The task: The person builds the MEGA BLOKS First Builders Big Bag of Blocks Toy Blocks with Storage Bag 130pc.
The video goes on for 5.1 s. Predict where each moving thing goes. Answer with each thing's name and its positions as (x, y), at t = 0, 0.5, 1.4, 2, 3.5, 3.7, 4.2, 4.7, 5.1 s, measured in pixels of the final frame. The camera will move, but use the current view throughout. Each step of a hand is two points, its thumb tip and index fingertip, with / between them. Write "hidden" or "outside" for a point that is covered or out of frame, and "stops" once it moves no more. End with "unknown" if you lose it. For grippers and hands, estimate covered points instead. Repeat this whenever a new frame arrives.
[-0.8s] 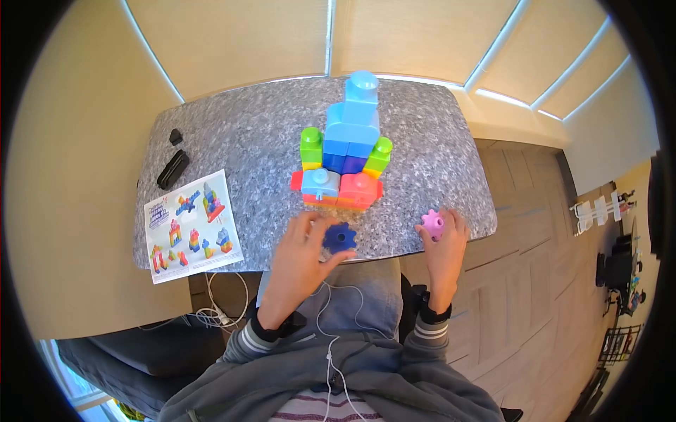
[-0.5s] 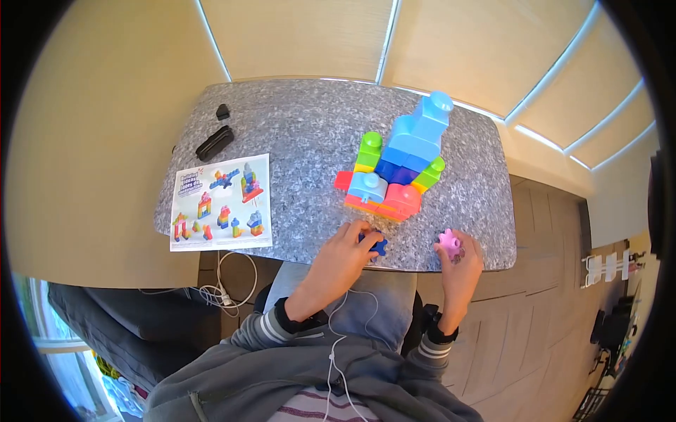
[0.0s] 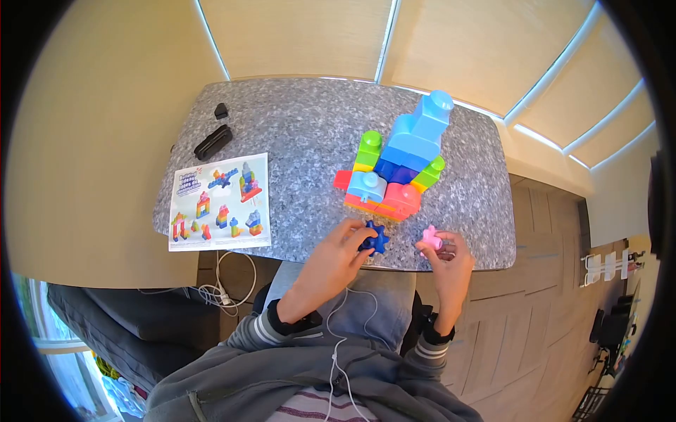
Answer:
dark blue toy gear: (373, 238) (356, 214) (351, 201) (345, 200) (352, 197) stops
pink toy gear: (431, 239) (423, 254) (423, 254) hidden (436, 248) (445, 260) (381, 248) (367, 230) (369, 229)
left hand: (372, 252)/(372, 234) (355, 228)/(347, 214) (346, 212)/(337, 206) (337, 211)/(334, 198) (351, 226)/(346, 216) (388, 273)/(388, 256) (367, 258)/(369, 240) (357, 240)/(350, 222) (358, 239)/(353, 222)
right hand: (421, 238)/(437, 234) (407, 220)/(445, 183) (377, 221)/(394, 183) (369, 229)/(387, 197) (423, 260)/(437, 233) (426, 272)/(445, 242) (404, 278)/(413, 245) (415, 210)/(409, 189) (411, 215)/(402, 200)

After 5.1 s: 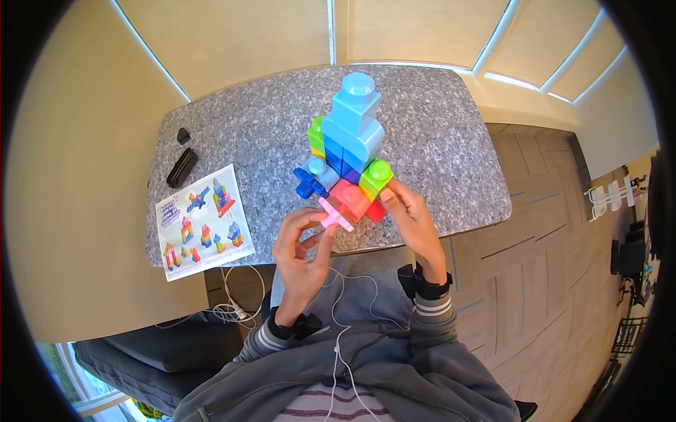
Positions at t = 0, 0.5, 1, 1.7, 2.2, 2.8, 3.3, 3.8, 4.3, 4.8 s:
dark blue toy gear: (309, 184) (308, 190) (307, 189) (307, 197) stops
left hand: (333, 227)/(323, 211) (338, 227)/(329, 215) (338, 225)/(329, 215) (349, 230)/(344, 219) (339, 227)/(333, 218) (339, 226)/(330, 220) (344, 230)/(328, 227) (353, 231)/(332, 227) (343, 232)/(335, 214) (344, 230)/(332, 227)
right hand: (381, 189)/(371, 176) (374, 194)/(367, 176) (370, 200)/(365, 176) (363, 200)/(365, 171) (363, 200)/(367, 169) (362, 203)/(366, 172) stops

